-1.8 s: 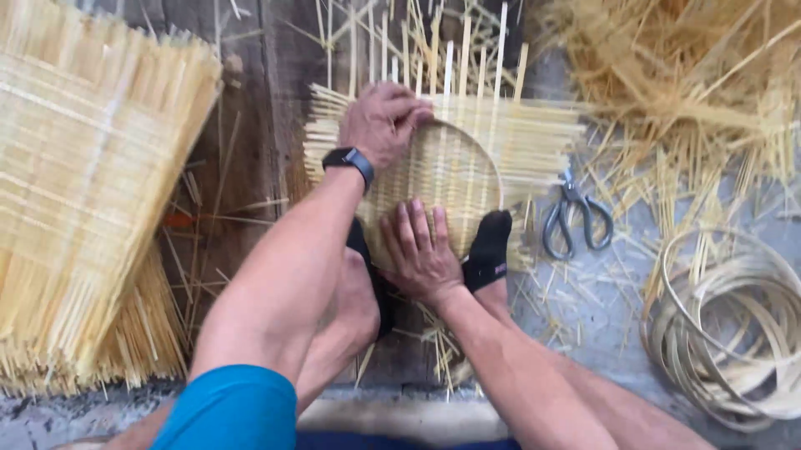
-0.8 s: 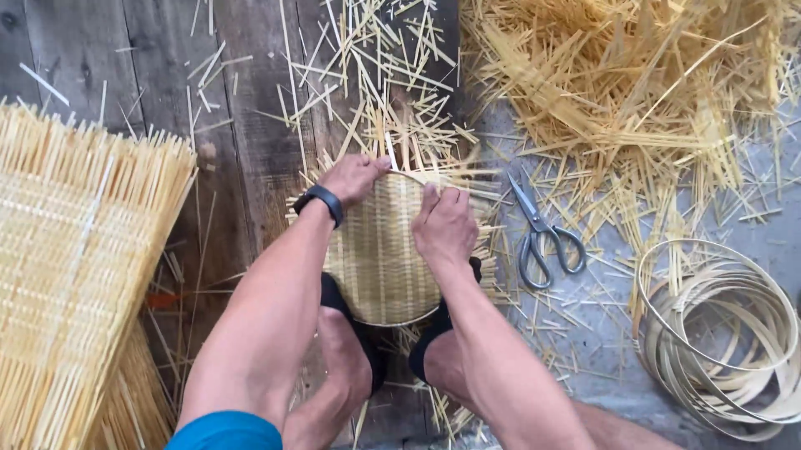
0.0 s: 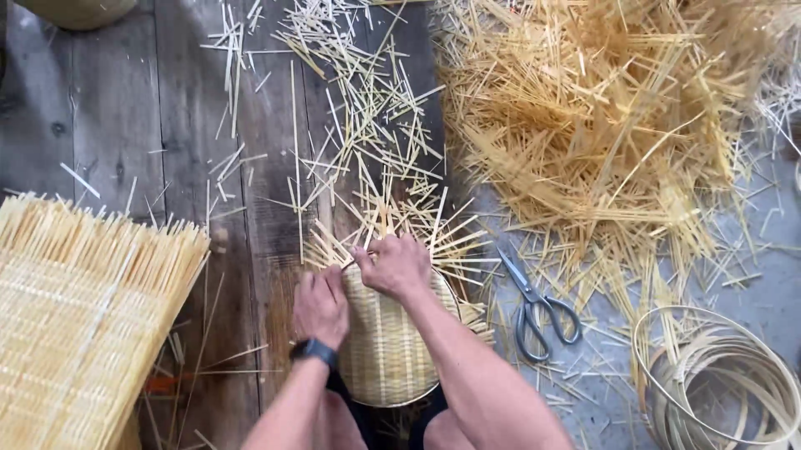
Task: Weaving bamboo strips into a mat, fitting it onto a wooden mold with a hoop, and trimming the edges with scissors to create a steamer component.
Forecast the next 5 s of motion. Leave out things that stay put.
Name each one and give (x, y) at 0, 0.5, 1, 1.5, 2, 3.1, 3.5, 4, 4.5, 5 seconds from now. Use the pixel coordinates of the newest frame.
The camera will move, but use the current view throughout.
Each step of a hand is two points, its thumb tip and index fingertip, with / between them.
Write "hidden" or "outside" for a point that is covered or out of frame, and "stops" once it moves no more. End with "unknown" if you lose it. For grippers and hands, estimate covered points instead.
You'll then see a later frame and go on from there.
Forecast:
woven bamboo mat: (390, 328) (388, 332) (394, 273) (388, 284) (389, 279) (395, 294) (399, 299) (398, 298) (405, 316) (401, 319)
thin bamboo hoop: (393, 331) (391, 334) (402, 303) hidden hidden hidden hidden hidden hidden hidden
round wooden mold: hidden hidden (401, 300) (395, 303) (390, 294) (401, 304) (406, 309) (407, 309) (411, 324) (405, 322)
metal scissors: (534, 304) (534, 304) (534, 304) (514, 287) (531, 352) (477, 298) (469, 284) (476, 274) (479, 282) (487, 283)
left hand: (334, 259)/(333, 263) (350, 276)/(332, 286) (406, 352)/(407, 340) (436, 324)/(383, 259) (410, 301)/(391, 249) (425, 298)/(392, 263) (428, 305)/(393, 265) (429, 320)/(407, 268) (427, 337)/(431, 282) (415, 350)/(438, 298)
right hand: (351, 247)/(367, 250) (431, 255)/(437, 248) (584, 310)/(587, 308) (521, 324)/(534, 299) (518, 365)/(538, 374) (484, 329)/(510, 311) (492, 297)/(510, 283) (498, 292)/(510, 285) (506, 287)/(514, 278) (505, 288)/(511, 279)

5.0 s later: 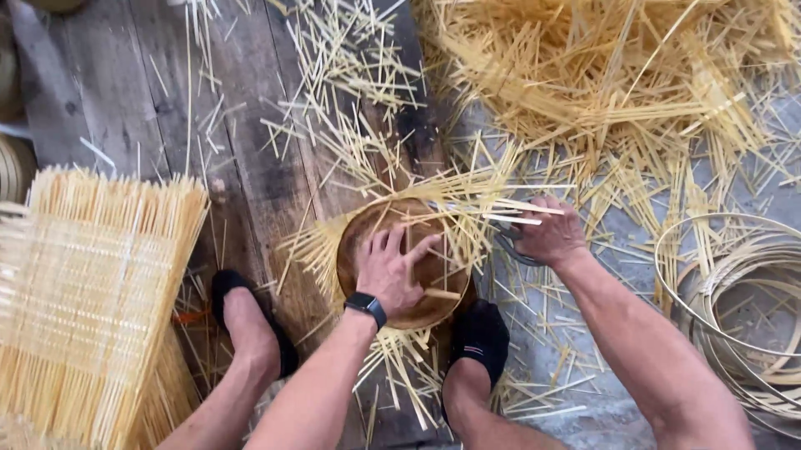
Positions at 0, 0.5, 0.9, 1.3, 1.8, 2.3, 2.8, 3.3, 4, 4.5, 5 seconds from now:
metal scissors: (498, 225) (478, 228) (483, 220) (486, 217) (480, 221) (483, 225) (472, 217) (466, 209) (482, 225) (549, 209) (607, 338)
bunch of bamboo mat trimmings: (482, 200) (484, 213) (493, 216) (505, 228) (525, 250) (459, 229) (458, 224) (473, 205) (508, 225) (519, 205) (577, 170)
left hand: (417, 291)/(436, 237) (444, 288)/(415, 233) (434, 292)/(424, 250) (419, 312)/(430, 267) (437, 282)/(388, 235) (425, 287)/(405, 217) (416, 287)/(398, 217) (415, 292)/(417, 228) (421, 300)/(430, 254) (419, 309)/(432, 261) (349, 236)/(330, 229)
right hand: (518, 229)/(526, 220) (503, 230)/(510, 212) (513, 223)/(523, 216) (521, 220)/(528, 213) (508, 224)/(521, 215) (502, 232)/(519, 218) (494, 224)/(516, 214) (502, 217)/(512, 207) (526, 232)/(531, 233) (545, 211)/(548, 209) (604, 356)/(613, 340)

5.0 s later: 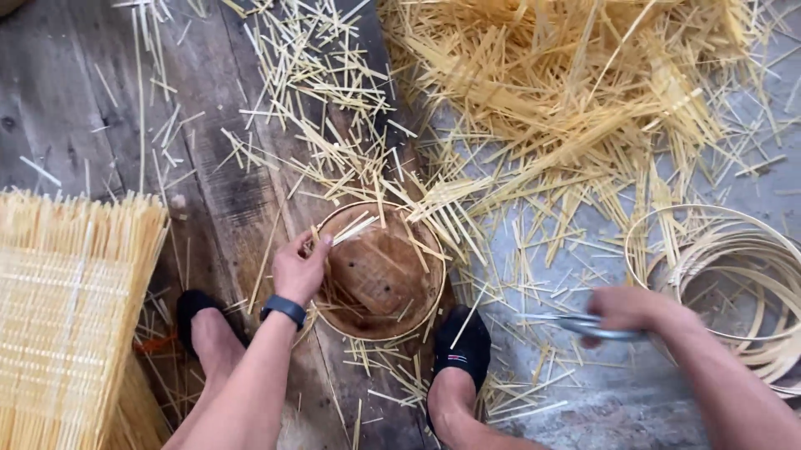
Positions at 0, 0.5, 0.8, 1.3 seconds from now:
woven bamboo mat: (378, 271) (377, 270) (377, 270) (395, 281)
thin bamboo hoop: (378, 271) (377, 270) (377, 270) (395, 281)
round wooden mold: (378, 271) (379, 270) (379, 270) (395, 281)
metal scissors: (586, 325) (560, 148) (536, 204) (536, 204)
bunch of bamboo mat trimmings: (551, 162) (523, 71) hidden hidden
left hand: (329, 238)/(309, 232) (367, 124)/(346, 104) (431, 183)/(405, 182) (407, 210)/(395, 207)
right hand: (584, 342)/(592, 326) (553, 184)/(575, 188) (500, 244)/(513, 232) (448, 256)/(453, 249)

